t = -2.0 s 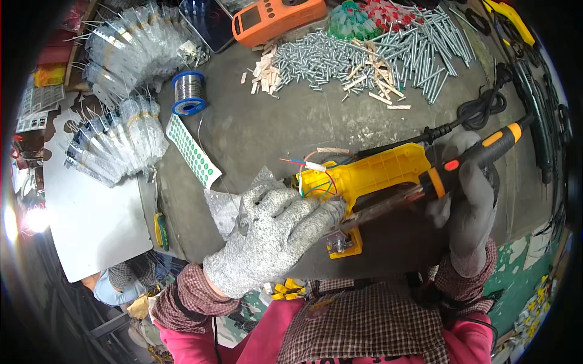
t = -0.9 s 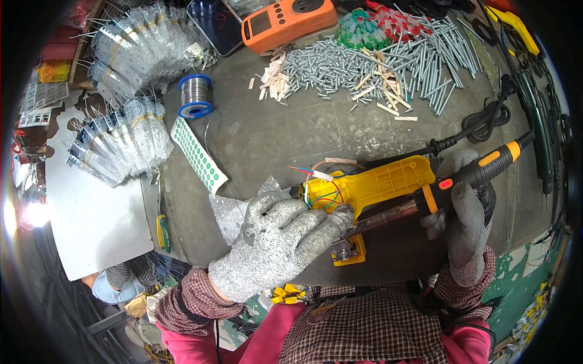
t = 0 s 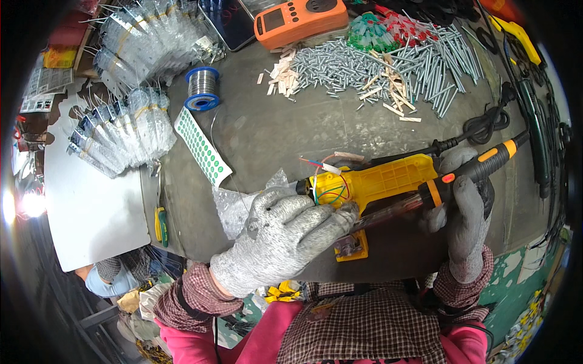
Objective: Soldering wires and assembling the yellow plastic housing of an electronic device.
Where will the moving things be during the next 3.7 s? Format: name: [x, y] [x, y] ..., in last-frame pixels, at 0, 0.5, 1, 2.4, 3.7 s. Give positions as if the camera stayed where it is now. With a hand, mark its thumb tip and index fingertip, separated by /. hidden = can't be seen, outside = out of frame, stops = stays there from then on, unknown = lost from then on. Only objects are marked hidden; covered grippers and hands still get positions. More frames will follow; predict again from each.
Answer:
left hand: [309, 241]/[335, 215] [269, 249]/[282, 234] [298, 255]/[323, 231] [344, 180]/[347, 167] [325, 232]/[349, 211]
right hand: [457, 175]/[443, 163] [464, 165]/[447, 158] [468, 170]/[448, 153] [458, 174]/[441, 166] [462, 170]/[441, 161]

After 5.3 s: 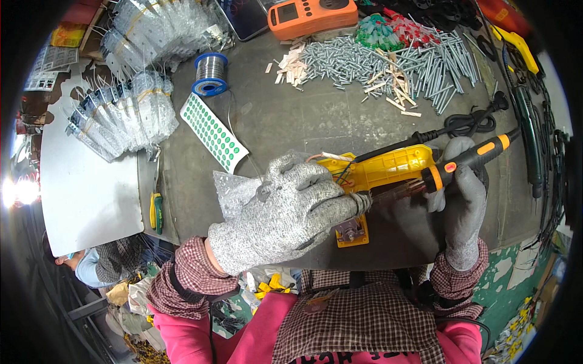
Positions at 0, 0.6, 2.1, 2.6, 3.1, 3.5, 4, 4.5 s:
black and orange soldering iron: [443, 174] [484, 69] [391, 6] stops
left hand: [325, 225]/[354, 201] [327, 223]/[346, 205] [321, 215]/[352, 197] [317, 218]/[339, 206] [310, 223]/[330, 213] [314, 217]/[329, 202] [306, 227]/[327, 226] [317, 232]/[335, 230]
right hand: [462, 157]/[449, 160] [507, 106]/[494, 70] [362, 239]/[353, 226] [362, 239]/[356, 229] [360, 240]/[358, 232] [361, 244]/[356, 235] stops

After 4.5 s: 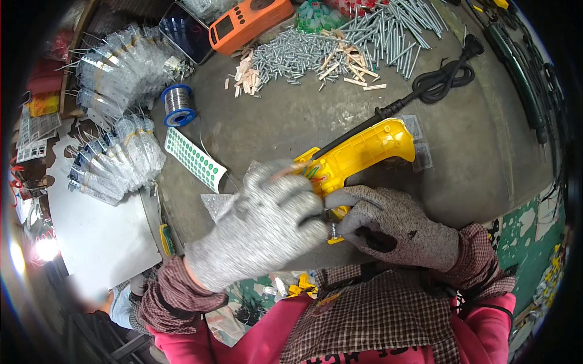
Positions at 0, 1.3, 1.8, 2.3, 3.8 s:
yellow device body with bubble-wrapped heating plate: [330, 168] [330, 168] [330, 168] [330, 168] [344, 171]
bundled black power cord with plug: [442, 81] [442, 81] [442, 81] [442, 81] outside
left hand: [305, 235]/[320, 231] [301, 229]/[309, 214] [300, 230]/[307, 218] [300, 229]/[309, 220] [343, 244]/[343, 208]
right hand: [352, 238]/[344, 233] [353, 243]/[335, 225] [350, 246]/[334, 227] [361, 240]/[342, 226] outside

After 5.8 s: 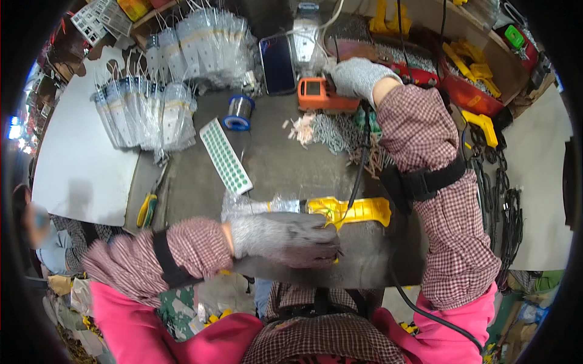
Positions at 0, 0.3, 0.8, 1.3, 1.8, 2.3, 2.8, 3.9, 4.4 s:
yellow device body with bubble-wrapped heating plate: [332, 211] [331, 217] [331, 217] [325, 224] [320, 223] [327, 224] [324, 220] [331, 224] [320, 230]
bundled black power cord with plug: [366, 114] [368, 115] [372, 114] [404, 99] [425, 178] [434, 200] [429, 205] stops
left hand: [294, 232]/[317, 225] [297, 242]/[304, 198] [299, 246]/[304, 202] [289, 250]/[295, 204] [343, 264]/[358, 231] [351, 253]/[361, 229] [345, 239]/[360, 223] [311, 270]/[319, 249] [292, 269]/[310, 244]
right hand: [333, 90]/[327, 80] [341, 95]/[332, 82] [344, 100]/[337, 84] [364, 56]/[380, 53] [397, 218]/[389, 197] [391, 231]/[384, 218] [365, 212]/[362, 203] [330, 242]/[315, 230] [484, 85]/[482, 79]

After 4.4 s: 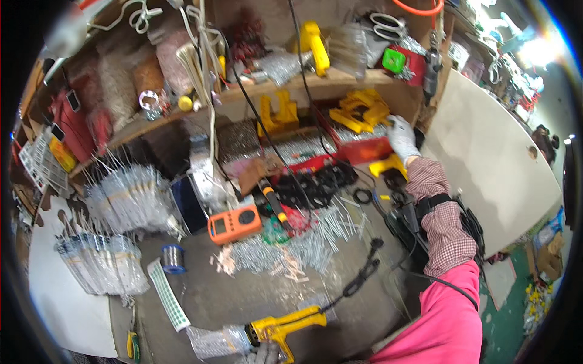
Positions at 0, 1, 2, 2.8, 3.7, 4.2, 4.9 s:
yellow plastic housing cover: [374, 111] [389, 179] [367, 282] [279, 335] [280, 330] stops
left hand: outside/[269, 344] outside/[281, 348] outside/[282, 353] outside/[282, 354] outside/[282, 354] outside/[279, 355] [310, 332]/[293, 298]
right hand: [382, 127]/[379, 121] [401, 207]/[402, 192] [345, 283]/[344, 264] [304, 355]/[277, 313] [298, 330]/[278, 306] [299, 358]/[276, 309] [299, 301]/[301, 290]

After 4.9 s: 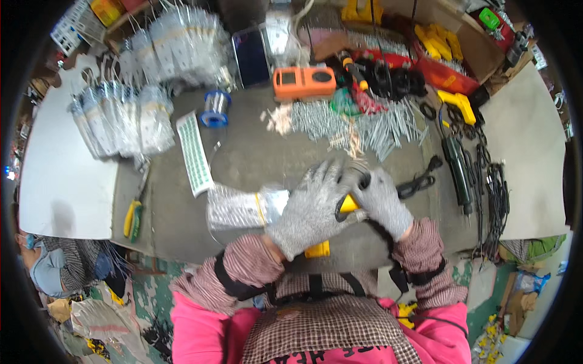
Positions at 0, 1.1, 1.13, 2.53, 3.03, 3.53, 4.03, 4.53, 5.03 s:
left hand: [362, 221]/[360, 171] [303, 262]/[309, 251] [302, 264]/[309, 253] [330, 144]/[342, 137] [317, 126]/[314, 115] [315, 127]/[321, 115] [368, 195]/[369, 188] [358, 158]/[357, 153] [312, 179]/[321, 170]
right hand: [350, 187]/[355, 177] [337, 251]/[335, 243] [335, 255]/[334, 249] [356, 154]/[354, 144] [332, 116]/[328, 101] [382, 160]/[379, 154] [371, 216]/[373, 204] [370, 216]/[370, 196] [371, 213]/[374, 200]

